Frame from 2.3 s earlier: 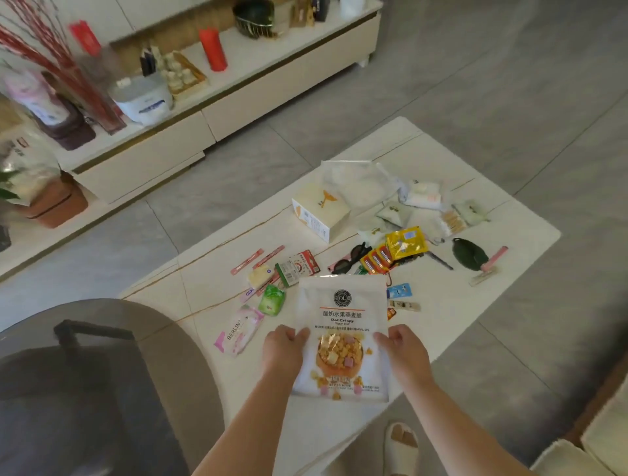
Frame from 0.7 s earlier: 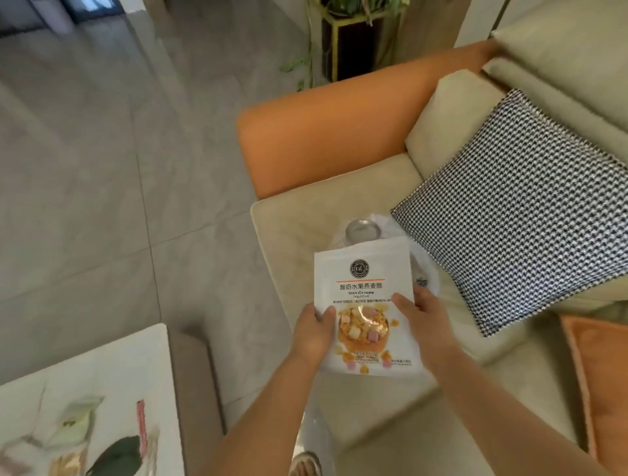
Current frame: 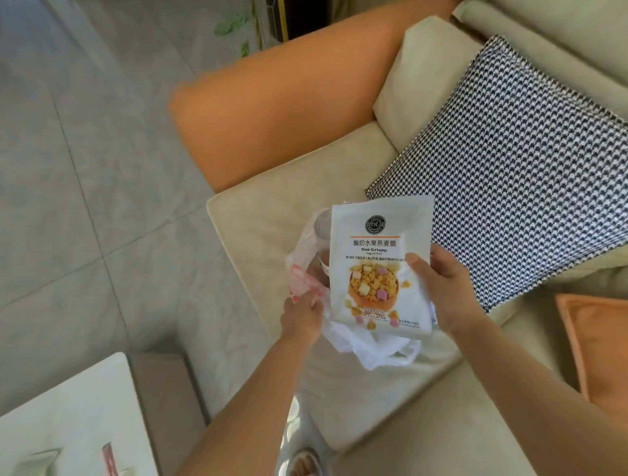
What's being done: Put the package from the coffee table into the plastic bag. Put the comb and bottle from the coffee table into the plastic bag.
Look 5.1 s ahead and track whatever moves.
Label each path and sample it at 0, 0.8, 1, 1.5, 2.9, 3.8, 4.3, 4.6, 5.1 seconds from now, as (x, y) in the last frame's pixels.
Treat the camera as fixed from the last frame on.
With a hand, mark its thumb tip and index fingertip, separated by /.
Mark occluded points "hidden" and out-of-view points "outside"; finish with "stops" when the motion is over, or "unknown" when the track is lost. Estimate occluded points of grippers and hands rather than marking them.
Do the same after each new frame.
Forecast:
white oat crisp package: (380, 265) (346, 300) (335, 298) (342, 300) (345, 314) stops
white plastic bag: (348, 304) (356, 290) stops
left hand: (314, 300)/(320, 289) (305, 317)/(315, 301) (303, 317)/(308, 295) (302, 316)/(303, 281) (326, 395)/(294, 358) outside outside outside outside
right hand: (410, 258)/(401, 250) (359, 292)/(355, 286) (351, 288)/(347, 288) (357, 286)/(351, 276) (344, 365)/(347, 331) outside outside outside outside

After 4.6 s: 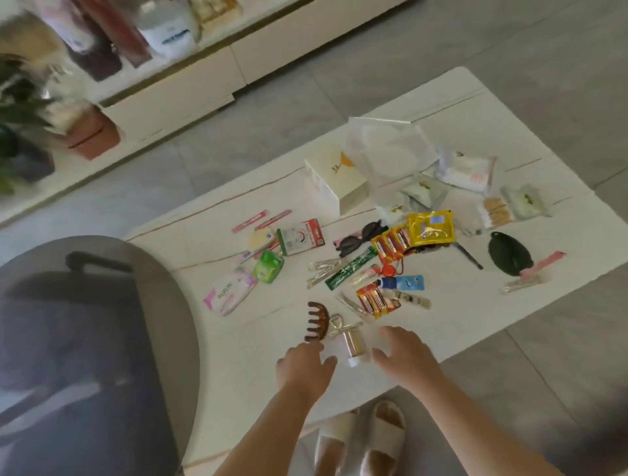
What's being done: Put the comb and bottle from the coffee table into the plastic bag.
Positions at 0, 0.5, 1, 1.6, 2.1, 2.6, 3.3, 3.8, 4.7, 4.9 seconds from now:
brown wide-tooth comb: (318, 321) (318, 321) (322, 312) (405, 316) outside outside outside hidden hidden hidden
small clear bottle with white cap: (354, 345) (351, 342) (352, 334) (441, 328) outside outside outside outside hidden hidden
left hand: (333, 350)/(323, 340) (308, 327)/(304, 315) (328, 319)/(311, 297) (407, 295)/(407, 283) outside outside outside outside (623, 444)/(605, 424) (498, 401)/(486, 389)
right hand: (371, 344)/(374, 336) (340, 341)/(354, 326) (345, 334)/(356, 321) (435, 321)/(445, 322) outside outside outside outside outside (555, 416)/(560, 399)

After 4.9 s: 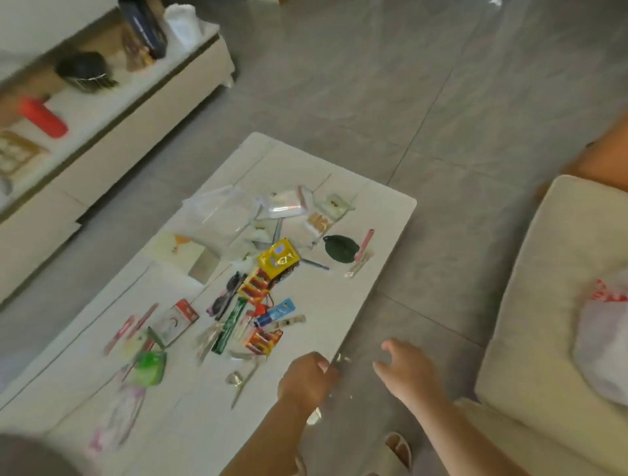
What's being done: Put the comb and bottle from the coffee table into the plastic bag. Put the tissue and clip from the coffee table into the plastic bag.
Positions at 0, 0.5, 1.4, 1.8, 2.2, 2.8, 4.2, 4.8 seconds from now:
pink and white tissue pack: (118, 418) (118, 418) (118, 418) (113, 417) (128, 407) (152, 391) outside outside
gold metal hair clip: (239, 381) (239, 381) (231, 387) (198, 398) (178, 405) (197, 383) outside outside
left hand: (335, 368)/(331, 364) (207, 424)/(207, 429) (159, 398)/(147, 391) (148, 400)/(137, 392) (133, 412)/(102, 396) (156, 401)/(117, 393) outside outside
right hand: (375, 353)/(381, 338) (245, 397)/(257, 378) (220, 385)/(222, 377) (183, 388)/(189, 383) (164, 387)/(172, 388) (177, 373)/(190, 371) outside outside

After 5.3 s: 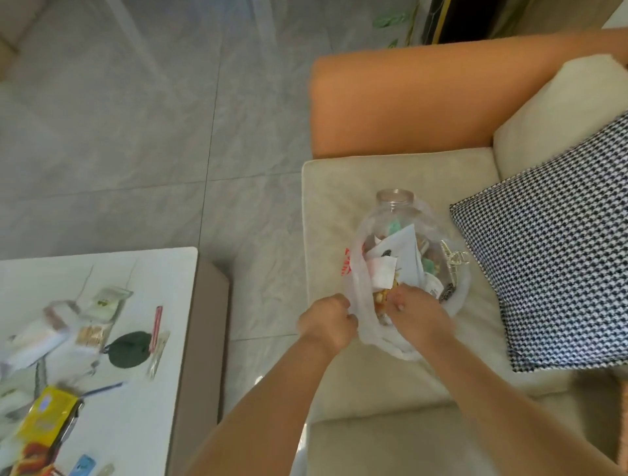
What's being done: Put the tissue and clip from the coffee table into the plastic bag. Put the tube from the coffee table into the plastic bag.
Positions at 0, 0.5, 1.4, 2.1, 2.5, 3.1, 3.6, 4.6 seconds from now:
beige cream tube: outside outside outside outside outside outside outside (314, 332)
pair of beige stick sachets: outside outside outside outside outside outside outside (232, 329)
single beige stick sachet: outside outside outside outside outside outside outside (309, 339)
left hand: (351, 310)/(348, 299) (225, 426)/(226, 421) outside outside outside outside outside (234, 335)/(231, 342)
right hand: (391, 297)/(391, 298) (256, 403)/(263, 383) outside outside outside outside outside (292, 329)/(290, 324)

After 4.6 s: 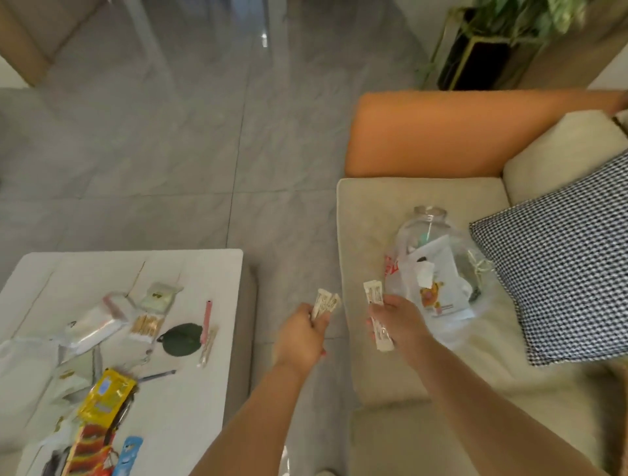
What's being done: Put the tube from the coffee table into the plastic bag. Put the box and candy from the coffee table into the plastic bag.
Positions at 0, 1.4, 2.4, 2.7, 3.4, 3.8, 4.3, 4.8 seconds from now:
left hand: (328, 309)/(322, 316) (377, 311)/(369, 305) outside outside outside outside outside outside
right hand: (369, 308)/(365, 305) (405, 306)/(397, 302) outside outside outside outside outside outside

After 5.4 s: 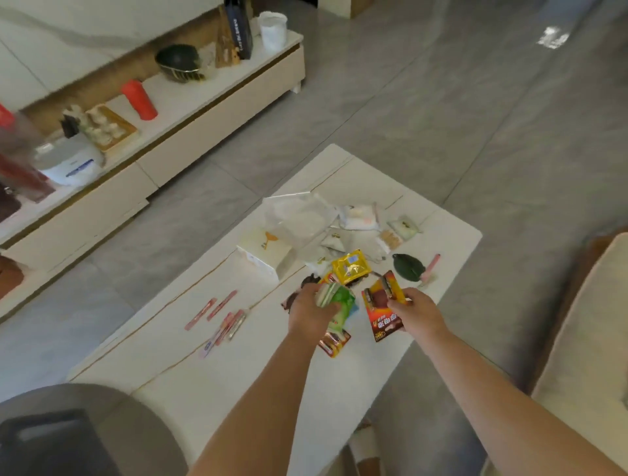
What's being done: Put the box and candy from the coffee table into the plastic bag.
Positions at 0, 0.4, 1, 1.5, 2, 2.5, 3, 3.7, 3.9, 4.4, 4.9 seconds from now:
small green packet: (339, 302) (490, 318) outside outside outside outside stops
small pale yellow packet: (326, 292) (474, 296) outside outside outside outside outside outside outside outside hidden
red and green carded box: (385, 305) (533, 346) outside outside outside outside stops
left hand: (340, 303)/(326, 287) (513, 319)/(484, 296) outside outside outside outside outside outside outside outside outside
right hand: (389, 301)/(390, 300) (575, 353)/(561, 348) outside outside outside outside outside outside outside outside outside

